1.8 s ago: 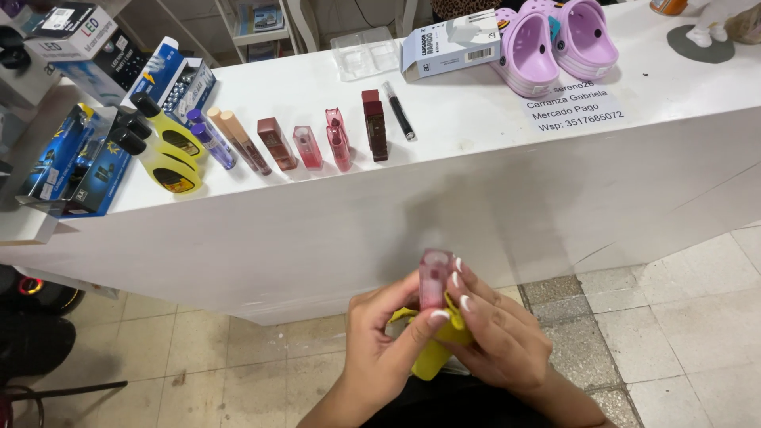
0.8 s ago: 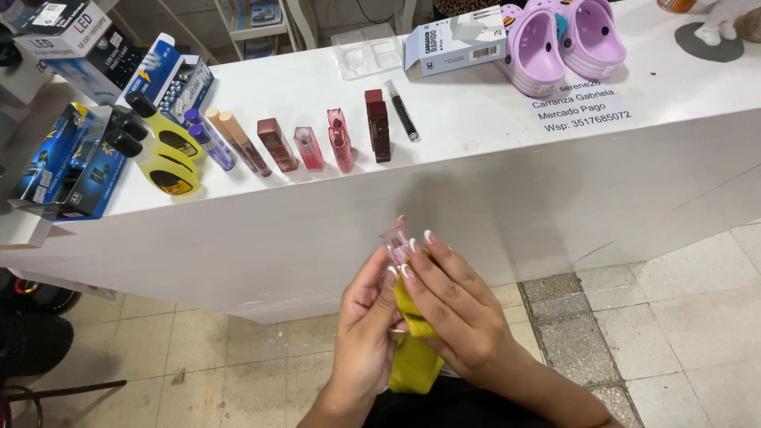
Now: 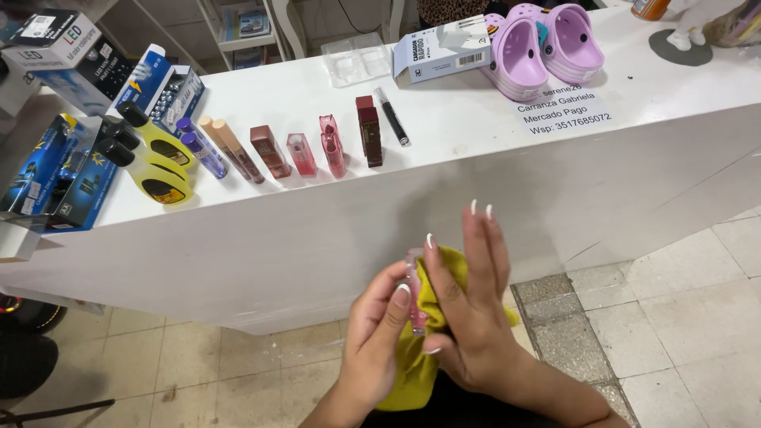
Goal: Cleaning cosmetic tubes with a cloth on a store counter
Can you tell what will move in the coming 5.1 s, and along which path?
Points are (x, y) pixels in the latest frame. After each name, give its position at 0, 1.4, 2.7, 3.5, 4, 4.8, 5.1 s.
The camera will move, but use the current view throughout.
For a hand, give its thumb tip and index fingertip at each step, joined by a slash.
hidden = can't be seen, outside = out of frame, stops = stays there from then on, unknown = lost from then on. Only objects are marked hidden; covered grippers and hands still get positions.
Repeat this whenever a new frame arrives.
yellow cleaning cloth: (426, 333) (442, 320) (427, 348) (432, 332) (420, 361) (432, 367) (440, 358)
square pink lip gloss with clear cap: (416, 291) (450, 309) (423, 320) (411, 309) (400, 300) (407, 299) (411, 300)
left hand: (405, 291)/(423, 264) (444, 320)/(445, 288) (420, 338)/(422, 300) (402, 326)/(398, 289) (393, 318)/(383, 280) (415, 315)/(398, 284) (433, 312)/(409, 262)
right hand: (435, 347)/(430, 248) (475, 323)/(465, 293) (441, 335)/(449, 321) (436, 356)/(447, 335) (408, 360)/(429, 334) (434, 332)/(436, 314) (463, 323)/(451, 312)

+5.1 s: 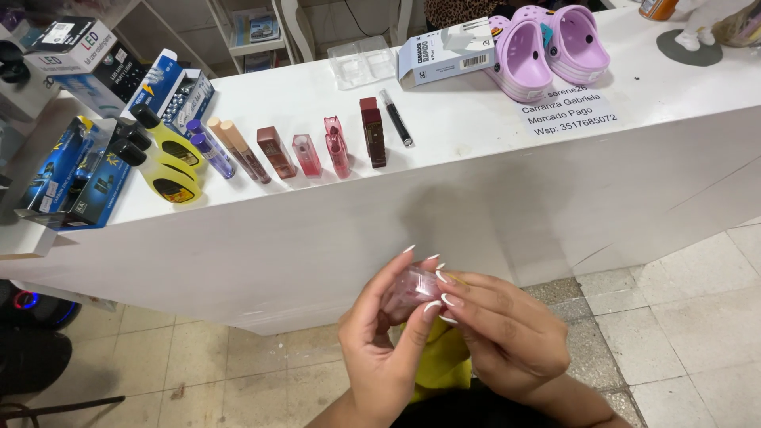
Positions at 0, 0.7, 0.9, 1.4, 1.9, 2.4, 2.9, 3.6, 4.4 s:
yellow cleaning cloth: (441, 353) (453, 335) (453, 299) (500, 206) (497, 137) (482, 144) (473, 108) stops
square pink lip gloss with clear cap: (411, 292) (429, 293) (431, 282) (490, 213) (475, 101) (458, 95) (406, 97) (305, 99) hidden
left hand: (433, 305)/(410, 256) (427, 301)/(409, 272) (444, 275)/(431, 260) (496, 197)/(489, 180) (491, 81)/(478, 64) (469, 71)/(464, 49) (388, 49)/(394, 26) (256, 83)/(274, 54) (273, 72)/(280, 64)
right hand: (463, 316)/(450, 304) (469, 292)/(470, 283) (442, 299)/(460, 257) (535, 209)/(542, 205) (506, 57)/(497, 40) (478, 93)/(470, 51) (417, 77)/(401, 41) (299, 93)/(279, 59) (308, 114)/(288, 89)

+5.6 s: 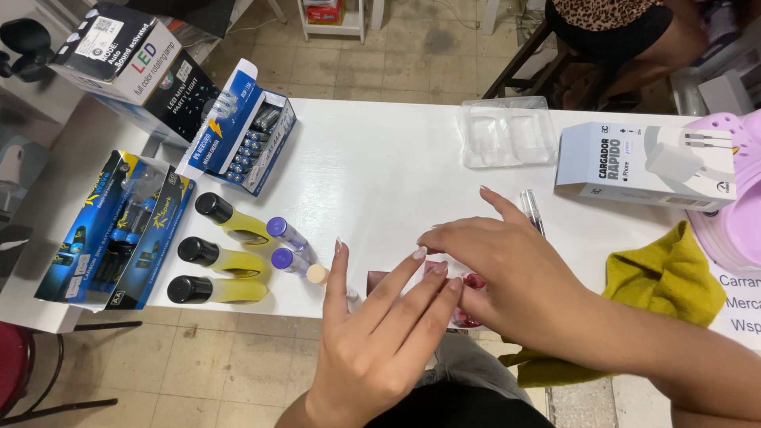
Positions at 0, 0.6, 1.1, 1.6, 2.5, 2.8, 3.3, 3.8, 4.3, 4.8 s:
yellow cleaning cloth: (654, 288) (654, 288) (637, 315) (641, 323) outside outside hidden hidden hidden hidden
left hand: (442, 299)/(453, 287) (459, 314)/(467, 296) (615, 394)/(650, 364) (639, 380)/(675, 371) outside outside unknown
right hand: (462, 282)/(428, 250) (468, 281)/(436, 254) (681, 320)/(675, 295) (650, 404)/(675, 351) outside outside unknown

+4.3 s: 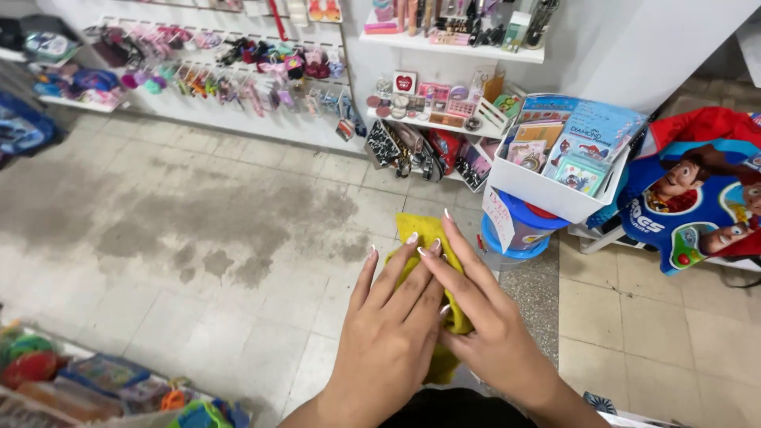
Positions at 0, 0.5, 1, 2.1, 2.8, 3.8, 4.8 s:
yellow cleaning cloth: (438, 279) (417, 14) outside outside outside (323, 2) outside
left hand: (432, 307)/(444, 270) (406, 45)/(415, 21) outside outside outside outside/(374, 1) outside
right hand: (433, 310)/(422, 253) (412, 54)/(420, 10) outside outside outside (333, 12)/(336, 1) outside

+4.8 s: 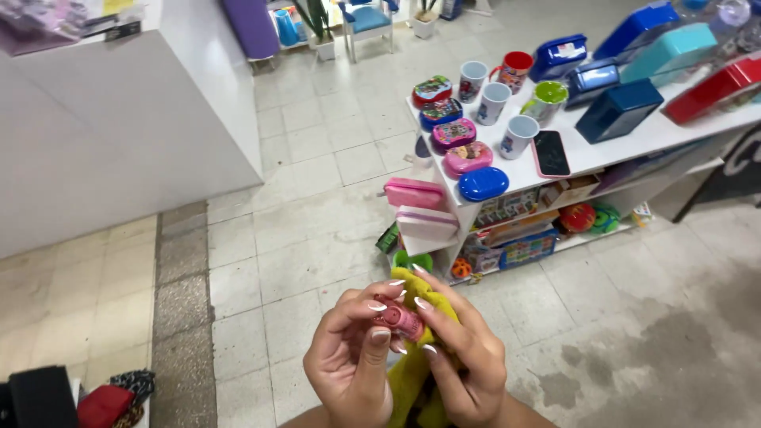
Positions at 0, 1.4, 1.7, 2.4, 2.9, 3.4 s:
yellow cleaning cloth: (422, 351) (630, 113) (703, 90) (685, 111) (656, 123) (705, 124)
rounded reddish-pink lip gloss tube: (398, 317) (670, 19) outside (739, 50) (719, 71) (760, 58)
left hand: (380, 328)/(380, 312) (653, 50)/(650, 48) (715, 62)/(718, 46) (703, 85)/(679, 68) (710, 89)/(678, 61) (725, 111)/(693, 83)
right hand: (434, 350)/(419, 306) (638, 97)/(629, 93) (722, 94)/(702, 74) (682, 144)/(697, 98) (661, 149)/(667, 115) (712, 146)/(691, 127)

